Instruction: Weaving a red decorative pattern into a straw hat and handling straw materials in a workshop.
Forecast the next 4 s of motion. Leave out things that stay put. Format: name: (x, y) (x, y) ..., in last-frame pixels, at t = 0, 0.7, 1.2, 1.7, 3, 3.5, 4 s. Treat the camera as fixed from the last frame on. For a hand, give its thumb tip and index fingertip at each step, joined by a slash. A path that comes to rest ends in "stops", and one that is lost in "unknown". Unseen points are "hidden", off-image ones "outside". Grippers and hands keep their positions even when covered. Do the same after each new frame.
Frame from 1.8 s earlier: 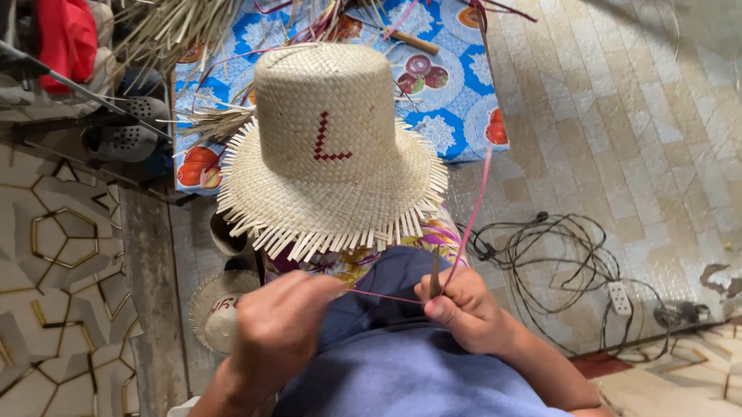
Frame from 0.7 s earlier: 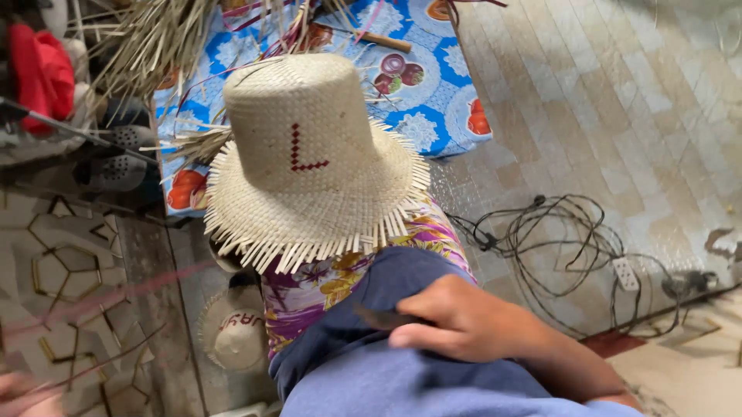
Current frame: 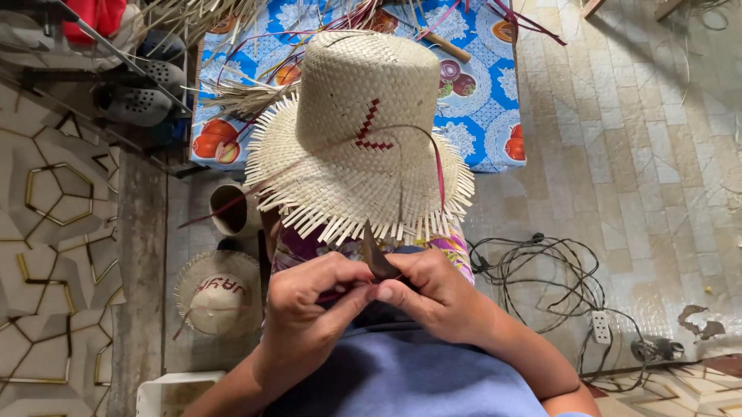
small curved knife: (378, 259) (490, 284) (547, 291) (409, 330) (526, 271) (674, 282) (476, 246)
red straw strip: (369, 273) (394, 273) (299, 258) (49, 226) (341, 329) (301, 269) (154, 299)
left hand: (378, 286)/(376, 287) (244, 212)/(243, 211) (69, 195)/(69, 195) (36, 255)/(50, 251) (143, 297)/(134, 292) unknown
right hand: (377, 290)/(375, 299) (477, 307)/(488, 316) (546, 322)/(535, 328) (417, 364)/(454, 352) (544, 302)/(524, 333) (701, 300)/(632, 332) (446, 287)/(489, 275)

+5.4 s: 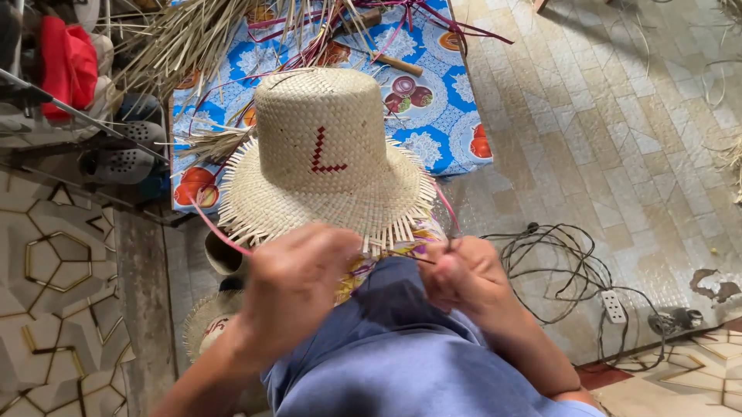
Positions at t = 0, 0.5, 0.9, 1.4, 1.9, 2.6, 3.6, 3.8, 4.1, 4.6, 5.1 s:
small curved knife: (448, 250) (527, 267) (685, 312) (370, 283) (425, 265) (685, 286) (411, 290) (472, 270) (409, 246) (375, 256) (379, 250)
red straw strip: (388, 253) (317, 252) (115, 206) (374, 296) (365, 277) (198, 267) (366, 309) (348, 290) (382, 285) (367, 281) (349, 277)
left hand: (354, 245)/(356, 251) (104, 205)/(108, 210) (17, 264)/(22, 266) (358, 321)/(353, 324) (274, 257)/(274, 257) (40, 305)/(38, 310) (247, 294)/(248, 291) (124, 280)/(127, 283) (106, 308)/(90, 303) (366, 291)/(362, 275) (340, 285)/(340, 292)
right hand: (434, 262)/(456, 288) (527, 290)/(525, 307) (698, 339)/(625, 351) (376, 330)/(388, 322) (419, 291)/(444, 310) (731, 294)/(650, 331) (405, 313)/(440, 319) (467, 300)/(484, 313) (409, 273)/(439, 299) (378, 280)/(414, 297) (461, 261)/(442, 262)

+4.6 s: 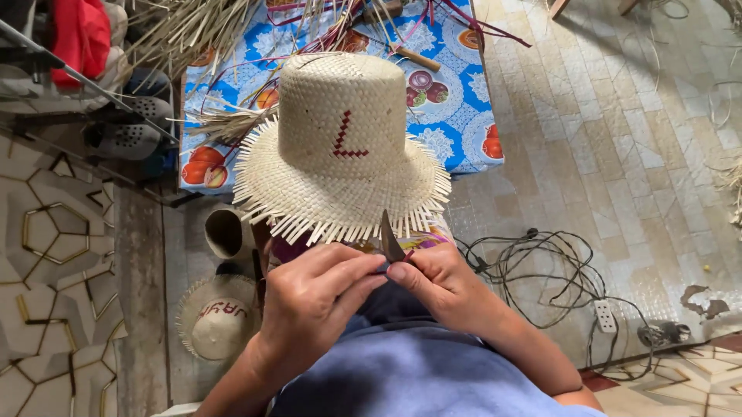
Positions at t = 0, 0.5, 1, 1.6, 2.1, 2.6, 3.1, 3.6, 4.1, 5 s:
small curved knife: (391, 244) (395, 239) (400, 234) (406, 228) (466, 241) (438, 263) (448, 273) (449, 274) (450, 98) (497, 217)
red straw strip: (383, 268) (365, 263) (383, 260) (399, 261) (386, 245) (394, 319) (405, 323) (412, 324) (429, 325) (414, 320)
left hand: (383, 277)/(380, 261) (356, 270)/(355, 277) (378, 271)/(377, 279) (393, 268)/(392, 274) (385, 256)/(381, 273) (383, 287)/(405, 273) (407, 290)/(403, 292) (400, 287)/(411, 293) (401, 298)/(399, 309) (374, 280)/(371, 283)
right hand: (393, 268)/(427, 288) (482, 253)/(460, 254) (406, 249)/(413, 285) (408, 245)/(423, 284) (441, 272)/(441, 272) (403, 288)/(398, 293) (410, 299)/(405, 307) (410, 300)/(402, 302) (435, 119)/(434, 116) (448, 215)/(452, 221)

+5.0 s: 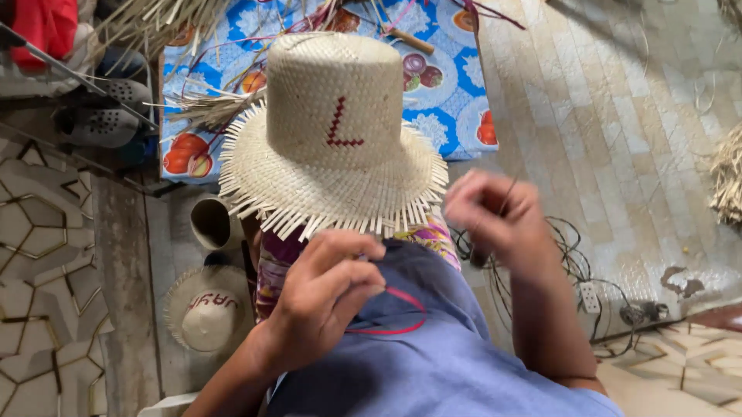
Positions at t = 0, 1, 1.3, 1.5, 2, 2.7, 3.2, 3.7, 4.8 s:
small curved knife: (501, 211) (454, 277) (458, 283) (466, 276) (457, 279) (451, 279) (439, 283) (445, 283) (445, 286)
red straw strip: (420, 321) (408, 310) (410, 314) (398, 287) (399, 308) (396, 313) stops
left hand: (377, 280)/(374, 283) (396, 257)/(393, 260) (396, 263)/(397, 260) (374, 260)/(394, 250) (379, 257)/(380, 251) (364, 255)/(376, 250) (373, 257)/(370, 247) (379, 261)/(380, 253) (384, 259)/(383, 254)
right hand: (451, 210)/(454, 216) (404, 269)/(403, 257) (407, 265)/(404, 258) (404, 263)/(408, 258) (396, 260)/(399, 264) (391, 254)/(390, 247) (388, 252)/(389, 257) (392, 253)/(393, 258) (394, 252)/(399, 261)

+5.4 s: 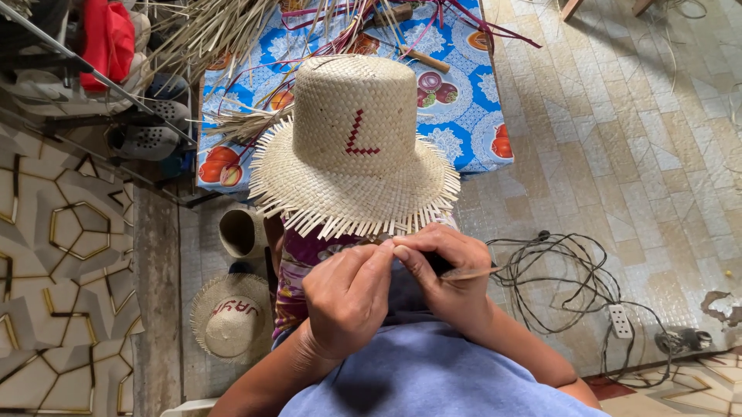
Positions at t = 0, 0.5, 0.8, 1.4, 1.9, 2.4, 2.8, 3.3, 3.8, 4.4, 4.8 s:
small curved knife: (457, 273) (446, 242) (437, 239) (441, 259) (443, 259) (434, 242) (433, 261) (445, 251) (461, 268) (434, 310) (423, 325)
red straw strip: (392, 242) (397, 278) (387, 284) (390, 279) (403, 281) (382, 283) (385, 284) (377, 306) (392, 237) (381, 242) (376, 237)
left hand: (387, 252)/(391, 244) (392, 261)/(379, 266) (383, 260)/(375, 264) (376, 239)/(383, 239) (387, 242)/(389, 242) (379, 254)/(373, 260) (379, 258)/(373, 261) (398, 267)/(397, 275) (389, 238)/(400, 235) (378, 230)/(385, 226) (376, 220)/(381, 218)
right hand: (395, 249)/(396, 245) (399, 250)/(388, 257) (395, 255)/(388, 269) (387, 245)/(386, 245) (392, 244)/(389, 251) (391, 251)/(383, 262) (396, 249)/(390, 260) (402, 248)/(394, 258) (396, 239)/(399, 231) (391, 261)/(385, 270) (372, 280)/(371, 290)

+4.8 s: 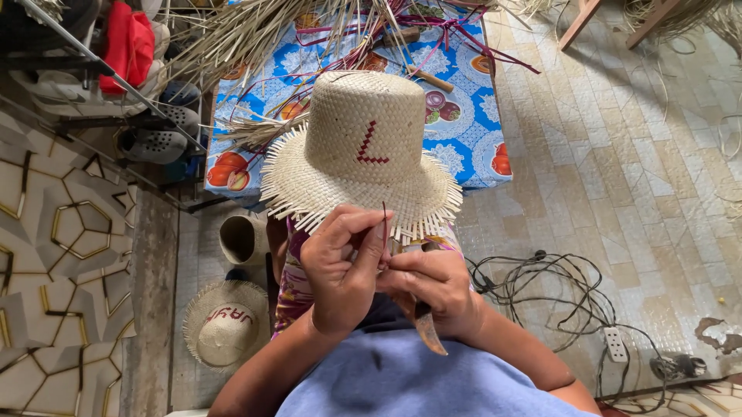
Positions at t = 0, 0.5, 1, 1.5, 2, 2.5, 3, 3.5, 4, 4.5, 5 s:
small curved knife: (425, 323) (427, 294) (506, 259) (472, 242) (512, 308) (459, 258) (464, 252) (463, 254) (455, 253) (515, 167) (495, 238)
red straw strip: (384, 237) (372, 208) (394, 291) (395, 237) (386, 255) (396, 274) (405, 249) (402, 277) (393, 252) (487, 251) (378, 194)
left hand: (384, 221)/(389, 219) (368, 194)/(376, 188) (412, 255)/(398, 227) (390, 225)/(394, 226) (381, 204)/(376, 212) (405, 211)/(392, 226) (410, 212)/(400, 232) (388, 189)/(380, 214) (311, 130)/(305, 156) (307, 212)/(299, 212) (361, 229)/(379, 207)
right hand: (378, 278)/(376, 289) (383, 273)/(379, 276) (446, 229)/(450, 229) (426, 229)/(420, 205) (442, 239)/(447, 232) (410, 225)/(396, 224) (406, 233)/(407, 240) (393, 245)/(396, 253) (395, 261)/(395, 268) (512, 108)/(505, 112) (443, 206)/(426, 193)

